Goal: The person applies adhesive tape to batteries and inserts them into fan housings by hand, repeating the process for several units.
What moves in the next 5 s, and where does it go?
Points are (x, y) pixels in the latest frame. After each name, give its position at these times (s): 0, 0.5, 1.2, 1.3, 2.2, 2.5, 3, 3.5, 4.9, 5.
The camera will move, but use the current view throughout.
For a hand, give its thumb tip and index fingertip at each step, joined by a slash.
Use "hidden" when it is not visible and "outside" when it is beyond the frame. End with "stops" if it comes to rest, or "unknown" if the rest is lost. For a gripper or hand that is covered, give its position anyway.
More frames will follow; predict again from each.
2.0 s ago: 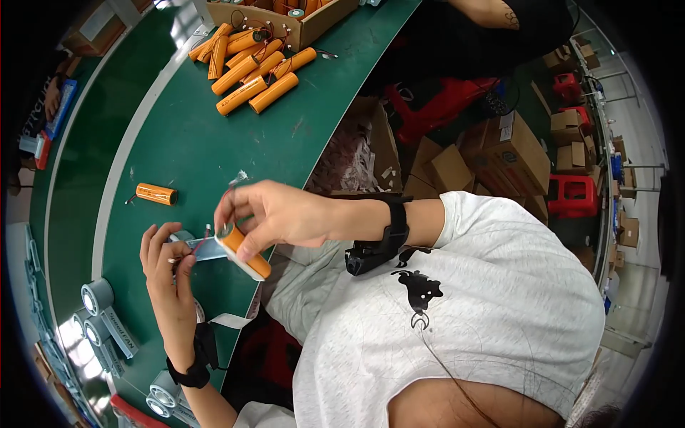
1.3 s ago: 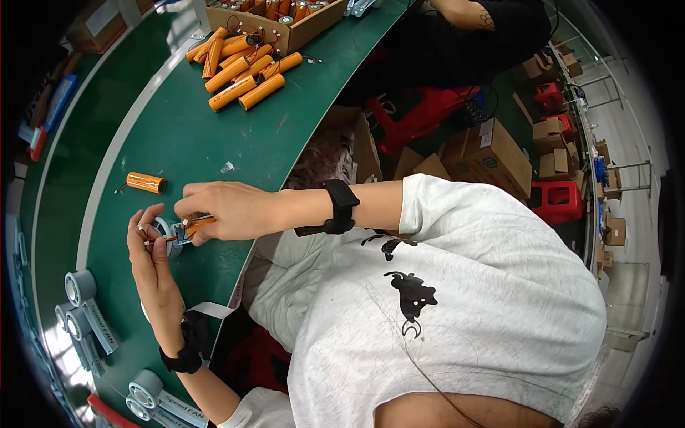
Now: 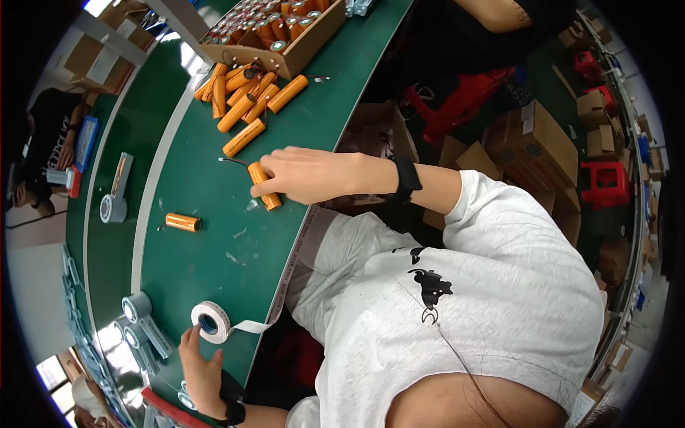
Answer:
orange battery: (263, 185) (251, 200) (221, 259) (234, 272) (199, 275) (199, 232) (215, 133) (239, 331) (264, 337) (236, 337)
light blue fan housing: (143, 319) (143, 319) (143, 319) (143, 319) (143, 319) (143, 319) (143, 319) (143, 319) (220, 349) (227, 344)
white tape roll: (211, 322) (205, 329) (194, 322) (179, 330) (190, 296) (204, 287) (209, 274) (192, 258) stops
left hand: (212, 349)/(197, 326) (218, 319)/(196, 317) (221, 309)/(198, 300) (195, 321)/(178, 310) (217, 290)/(209, 284) (230, 275)/(220, 278) (226, 277)/(220, 272) (192, 261)/(187, 255) (221, 344)/(217, 343) (217, 343)/(213, 344)
right hand: (282, 193)/(268, 189) (260, 195)/(254, 181) (228, 291)/(225, 276) (236, 299)/(234, 282) (206, 282)/(196, 266) (185, 230)/(183, 225) (215, 108)/(210, 99) (240, 331)/(228, 325) (279, 334)/(269, 330) (251, 333)/(234, 328)

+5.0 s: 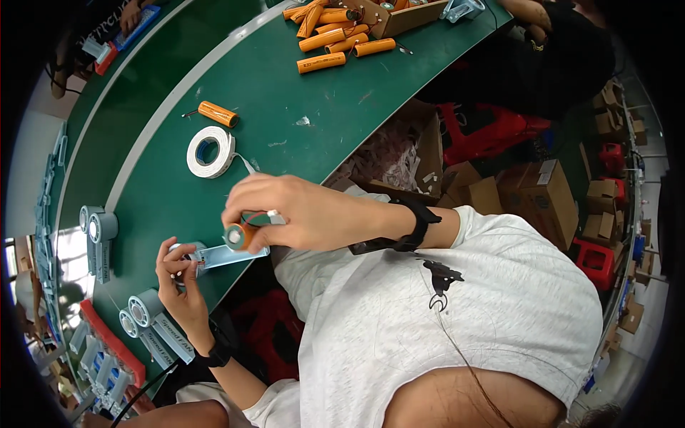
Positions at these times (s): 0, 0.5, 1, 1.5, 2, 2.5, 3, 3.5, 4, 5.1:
orange battery: (243, 235) (226, 254) (222, 249) (127, 99) hidden hidden hidden hidden hidden hidden
light blue fan housing: (210, 258) (202, 272) (199, 266) (116, 106) (270, 16) stops
orange battery: (218, 113) (218, 113) (218, 113) (223, 124) (276, 82) (264, 95) (336, 181) (373, 217) (370, 232) (353, 243)
white tape roll: (211, 152) (211, 152) (211, 152) (211, 152) (263, 83) (252, 103) (270, 173) (309, 201) (308, 208) (304, 211)
left hand: (191, 261)/(187, 260) (190, 256)/(186, 260) (200, 258)/(177, 241) (105, 136)/(99, 115) (201, 134)/(228, 72) (215, 139)/(219, 118) (217, 207)/(222, 194) (278, 235)/(258, 220) (271, 251)/(256, 239) (265, 251)/(260, 258)
right hand: (253, 248)/(235, 233) (232, 261)/(221, 253) (217, 256)/(216, 246) (209, 116)/(218, 109) (261, 75)/(251, 86) (255, 117)/(255, 85) (295, 191)/(308, 160) (333, 233)/(344, 200) (333, 223)/(340, 210) (323, 232)/(337, 223)

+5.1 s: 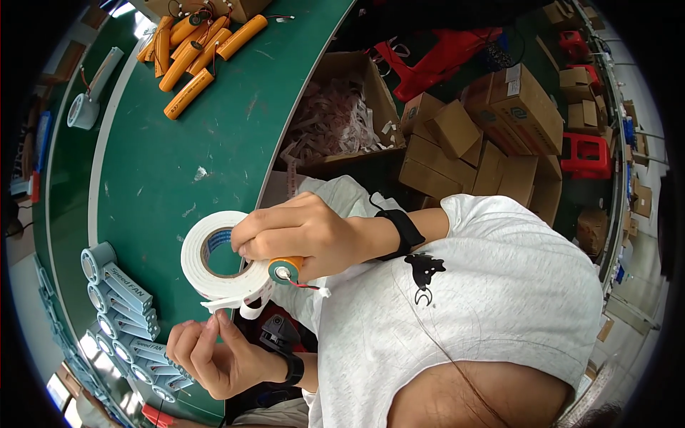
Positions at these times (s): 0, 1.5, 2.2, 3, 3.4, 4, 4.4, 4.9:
orange battery: (286, 269) (263, 271) (269, 263) (270, 263) (272, 265) (256, 232) (214, 220) (197, 200)
white tape roll: (225, 258) (210, 256) (216, 252) (218, 253) (218, 255) (209, 229) (169, 248) (130, 244)
left hand: (214, 310)/(210, 320) (186, 305)/(174, 310) (192, 299)/(185, 302) (193, 299)/(189, 303) (197, 296)/(193, 308) (240, 277)/(232, 287) (196, 283)/(179, 264) (178, 258)/(133, 232)
right hand: (256, 268)/(259, 256) (241, 267)/(246, 256) (251, 255)/(256, 245) (252, 256)/(255, 244) (255, 256)/(260, 247) (240, 241)/(240, 221) (203, 253)/(197, 225) (161, 237)/(153, 208)

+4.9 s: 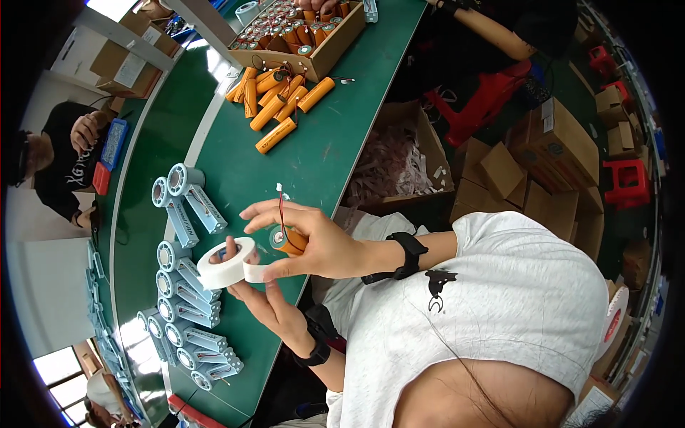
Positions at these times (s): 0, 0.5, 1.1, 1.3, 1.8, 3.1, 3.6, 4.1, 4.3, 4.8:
orange battery: (289, 241) (288, 237) (215, 262) (208, 270) (208, 231) hidden (298, 242) (266, 216) stops
light blue fan housing: (194, 194) (194, 194) (194, 194) (194, 194) (194, 194) (258, 223) (252, 226) (247, 222) stops
white tape roll: (227, 263) (188, 303) (217, 288) (216, 289) (211, 269) (253, 298) stops
left hand: (265, 278)/(226, 253) (203, 320)/(178, 299) (236, 288)/(220, 277) (238, 288)/(223, 275) (229, 267)/(231, 273) (245, 242)/(245, 229) (237, 236)/(236, 227) (233, 226)/(235, 208) stops
right hand: (260, 264)/(253, 241) (278, 270)/(286, 257) (220, 276)/(211, 261) (216, 278)/(209, 265) (186, 223)/(188, 221) (324, 252)/(324, 245) (317, 240)/(311, 235) (269, 231)/(263, 215) (268, 234)/(263, 222) (263, 232)/(256, 224)

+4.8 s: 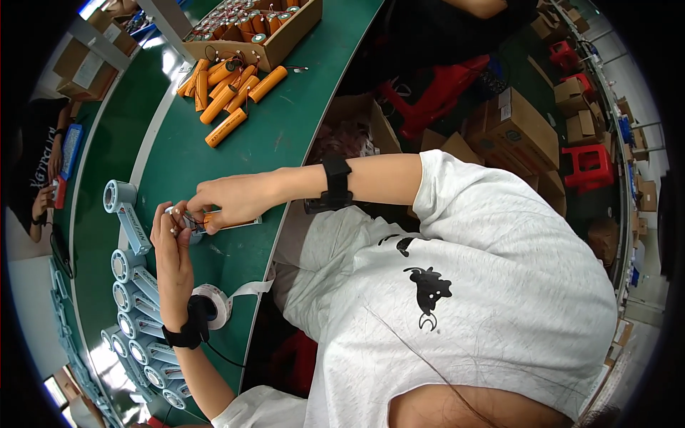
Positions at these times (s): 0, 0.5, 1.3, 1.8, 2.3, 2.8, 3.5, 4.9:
orange battery: (214, 218) hidden hidden hidden (234, 218) (118, 133) hidden hidden
light blue fan housing: (195, 223) (194, 225) (206, 221) (204, 224) (206, 220) (113, 150) (164, 50) (164, 50)
orange battery: (226, 126) (226, 126) (226, 126) (226, 126) (226, 126) (236, 141) (241, 290) (235, 230)
white tape roll: (210, 306) (210, 306) (210, 306) (210, 306) (210, 306) (210, 306) (209, 307) (186, 284)
left hand: (184, 229)/(180, 209) (192, 235)/(194, 204) (193, 233)/(197, 207) (190, 232)/(183, 206) (195, 247)/(190, 197) (105, 173)/(97, 158) (232, 327)/(211, 312) (206, 289)/(178, 273)
right hand: (216, 232)/(208, 224) (221, 231)/(216, 223) (230, 225)/(227, 216) (221, 231)/(221, 222) (214, 225)/(203, 209) (234, 158)/(235, 148) (249, 304)/(238, 285) (206, 215)/(205, 235)

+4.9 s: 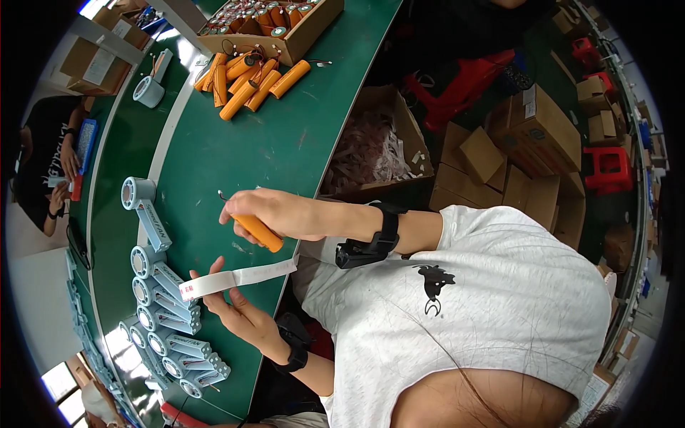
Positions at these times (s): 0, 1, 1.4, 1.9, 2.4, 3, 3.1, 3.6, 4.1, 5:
orange battery: (257, 230) (215, 215) (239, 157) (248, 155) (250, 134) (278, 260) (283, 265) (290, 260) (257, 213) (251, 224)
light blue fan housing: (144, 209) (144, 209) (144, 209) (144, 209) (144, 209) (214, 231) (225, 241) (237, 246) (242, 231) (234, 234)
white tape roll: (208, 285) (220, 259) (226, 227) (232, 220) (235, 178) (234, 168) stops
left hand: (227, 288)/(199, 272) (242, 255)/(223, 254) (250, 238)/(234, 220) (255, 245)/(252, 217) (225, 164)/(222, 169) (205, 216)/(181, 206) (210, 230)/(189, 223) (226, 257)/(226, 248) (235, 246)/(230, 243) (223, 246)/(220, 232)
right hand: (227, 217)/(226, 236) (192, 207)/(192, 202) (227, 138)/(232, 139) (241, 121)/(241, 123) (258, 117)/(233, 109) (284, 269)/(274, 263) (296, 271)/(288, 266) (302, 270)/(299, 263) (251, 228)/(232, 202) (262, 240)/(252, 231)

